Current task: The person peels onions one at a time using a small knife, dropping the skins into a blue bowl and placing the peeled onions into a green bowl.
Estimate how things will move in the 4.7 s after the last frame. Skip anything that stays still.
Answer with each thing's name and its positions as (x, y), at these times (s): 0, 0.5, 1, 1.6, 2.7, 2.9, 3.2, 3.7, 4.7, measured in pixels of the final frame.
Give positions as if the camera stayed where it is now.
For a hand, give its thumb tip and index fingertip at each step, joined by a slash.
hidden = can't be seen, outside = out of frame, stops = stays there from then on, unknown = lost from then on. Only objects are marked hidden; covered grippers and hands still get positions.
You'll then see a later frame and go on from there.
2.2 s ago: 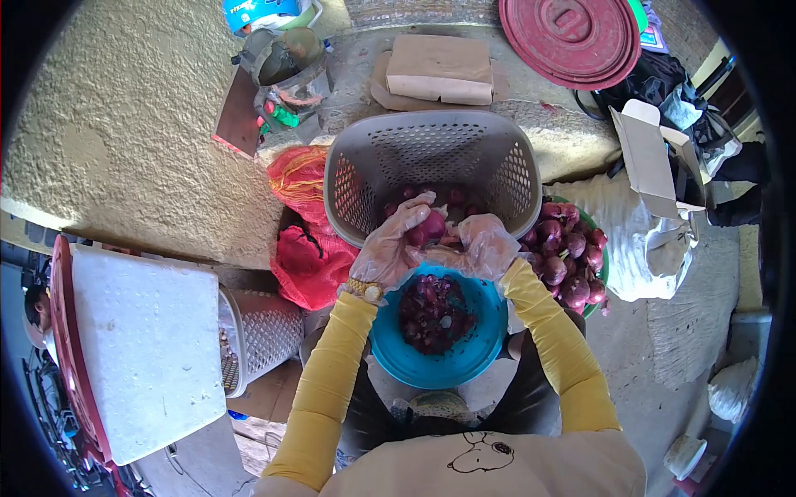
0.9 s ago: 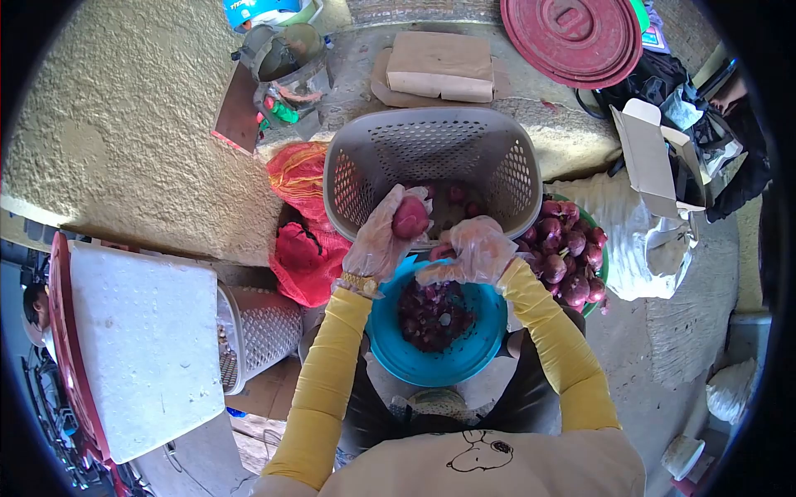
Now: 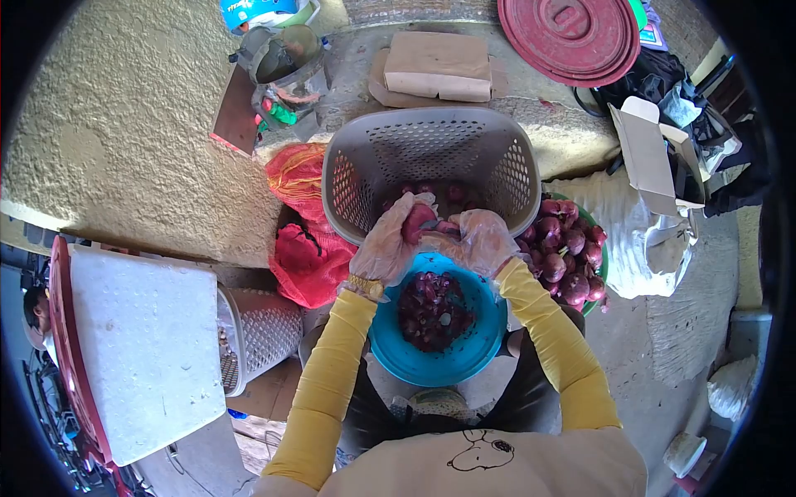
pink utility knife: (445, 227) (448, 231) (435, 267) (447, 235) (447, 233) (441, 242) (441, 248) (450, 236) (453, 223)
right hand: (427, 245)/(454, 234) (427, 248)/(453, 241) (422, 294)/(450, 269) (424, 266)/(451, 237) (431, 250)/(454, 232) (426, 260)/(456, 244) (427, 269)/(459, 249) (426, 272)/(455, 235) (432, 239)/(451, 221)

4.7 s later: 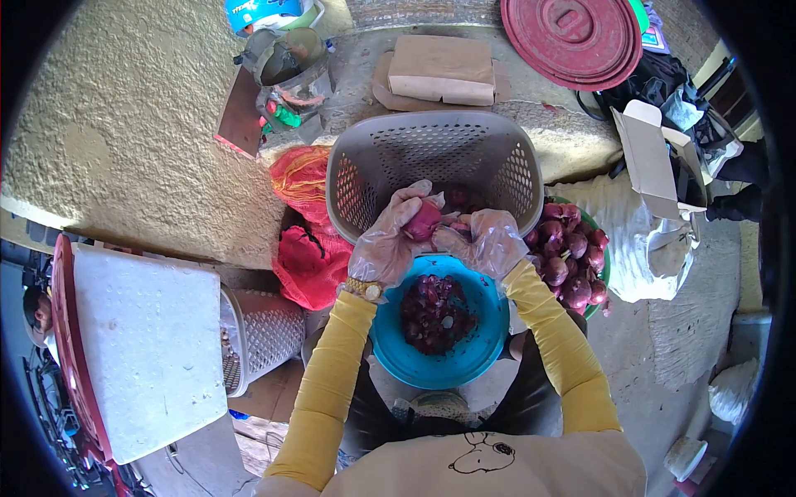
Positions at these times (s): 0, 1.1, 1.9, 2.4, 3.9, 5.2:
pink utility knife: (456, 226) (431, 283) (457, 227) (453, 230) stops
left hand: (409, 198)/(424, 188) (384, 194)/(404, 187) (402, 195)/(433, 203) (402, 198)/(431, 206) (403, 202)/(430, 206) (397, 198)/(424, 200)
right hand: (435, 243)/(455, 224) (427, 311)/(447, 283) (433, 255)/(460, 232) (432, 253)/(458, 234) (428, 249)/(452, 241) (427, 250)/(455, 241)

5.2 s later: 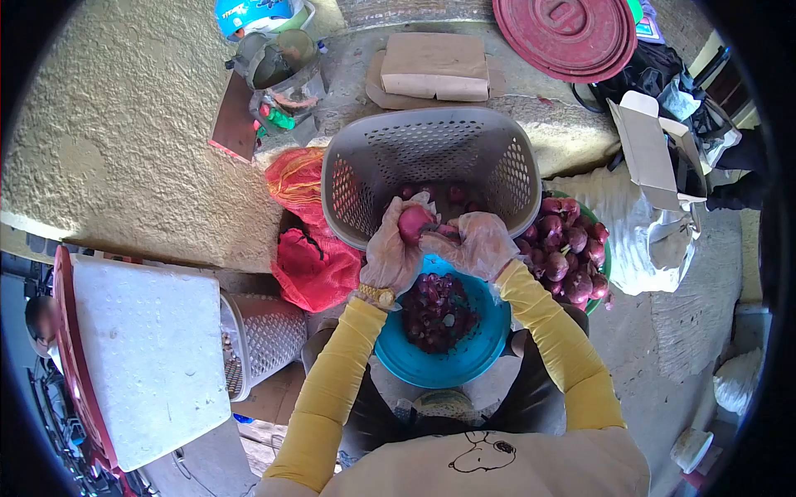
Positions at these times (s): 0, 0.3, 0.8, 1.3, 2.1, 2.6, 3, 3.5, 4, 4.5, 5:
red onion: (415, 224) (416, 225) (418, 225) (419, 227) (422, 222) (412, 217) (405, 213) (390, 206) (379, 208) (389, 207) (386, 204)
pink utility knife: (448, 231) (447, 236) (449, 227) (447, 237) (450, 224) (436, 253) (434, 286) (442, 273) stops
left hand: (392, 198)/(419, 199) (392, 199)/(420, 202) (392, 199)/(423, 199) (393, 199)/(421, 204) (397, 199)/(422, 202) (388, 197)/(410, 197) (380, 193)/(412, 194) (360, 188)/(402, 191) (354, 185)/(399, 182) (361, 193)/(384, 191) (360, 188)/(395, 190)
right hand: (423, 249)/(452, 239) (426, 257)/(457, 239) (424, 249)/(454, 231) (428, 255)/(458, 241) (428, 243)/(455, 229) (430, 277)/(447, 255) (431, 304)/(453, 283) (439, 293)/(463, 274) (443, 282)/(471, 267) (444, 280)/(471, 268) (446, 287)/(468, 270)

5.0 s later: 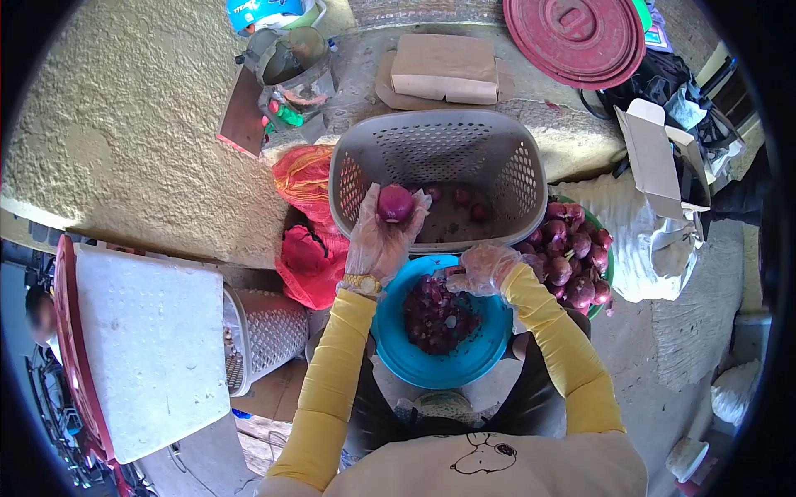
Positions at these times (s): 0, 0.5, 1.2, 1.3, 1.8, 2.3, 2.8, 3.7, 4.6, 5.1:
red onion: (394, 204) (406, 212) (416, 205) (416, 205) (410, 209) (411, 215) (431, 231) stops
pink utility knife: (453, 271) (452, 273) (451, 274) (452, 274) (452, 274) (451, 276) (451, 276) (623, 256) (625, 288) (510, 257)
red onion: hidden hidden hidden hidden hidden hidden hidden hidden (609, 300) (490, 270)
left hand: (369, 186)/(404, 190) (385, 198)/(404, 198) (400, 197)/(408, 183) (399, 196)/(410, 184) (382, 187)/(412, 182) (388, 199)/(402, 195) (400, 209)/(414, 210) (397, 200)/(412, 197) (396, 200)/(411, 197) (460, 262)/(486, 266)
right hand: (451, 288)/(473, 272) (446, 288)/(471, 275) (449, 288)/(473, 274) (450, 289)/(474, 276) (451, 291)/(472, 275) (449, 293)/(473, 279) (449, 293)/(472, 279) (609, 261)/(620, 262) (606, 286)/(608, 290) (474, 274)/(495, 253)

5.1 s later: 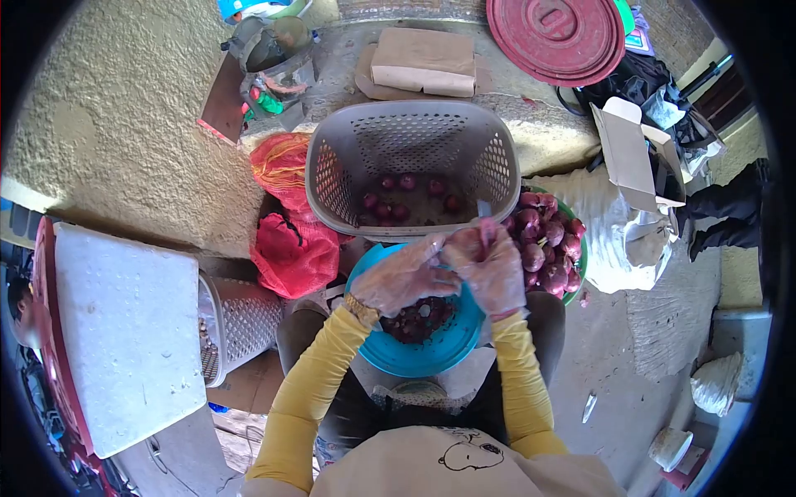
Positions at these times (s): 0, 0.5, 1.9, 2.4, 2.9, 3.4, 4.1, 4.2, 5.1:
pink utility knife: (484, 236) (478, 250) (470, 274) (459, 268) (455, 268) (454, 274) (454, 285) (459, 282) (451, 216)
red onion: (464, 248) (420, 253) (423, 240) (432, 243) (434, 247) (434, 250) (418, 243) (405, 236) (416, 239)
left hand: (435, 239)/(460, 245) (430, 267)/(421, 226) (436, 259)/(424, 214) (444, 258)/(432, 216) (446, 258)/(436, 219) (447, 260)/(437, 225) (430, 253)/(419, 220) (420, 243)/(412, 216) (405, 214)/(432, 229)
right hand: (448, 252)/(469, 232) (461, 246)/(456, 247) (466, 310)/(469, 277) (458, 310)/(476, 271) (451, 307)/(471, 267) (450, 308)/(473, 269) (453, 319)/(474, 281) (454, 314)/(478, 278) (435, 234)/(436, 220)

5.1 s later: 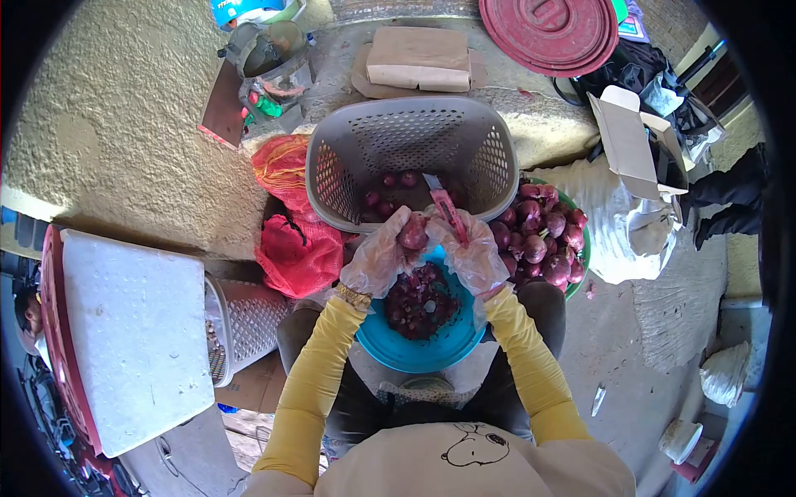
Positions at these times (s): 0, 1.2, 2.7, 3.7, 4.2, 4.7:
pink utility knife: (446, 209) (440, 182) (436, 193) (432, 200) stops
red onion: (413, 232) (380, 204) (411, 193) (411, 203) stops
left hand: (401, 208)/(429, 223) (358, 181)/(385, 188) (394, 170)/(425, 179) (398, 179)/(423, 190) stops
right hand: (431, 227)/(433, 213) (439, 182)/(420, 166) (418, 218)/(446, 191) (422, 223)/(446, 196) (417, 228)/(441, 198) (416, 228)/(434, 198)

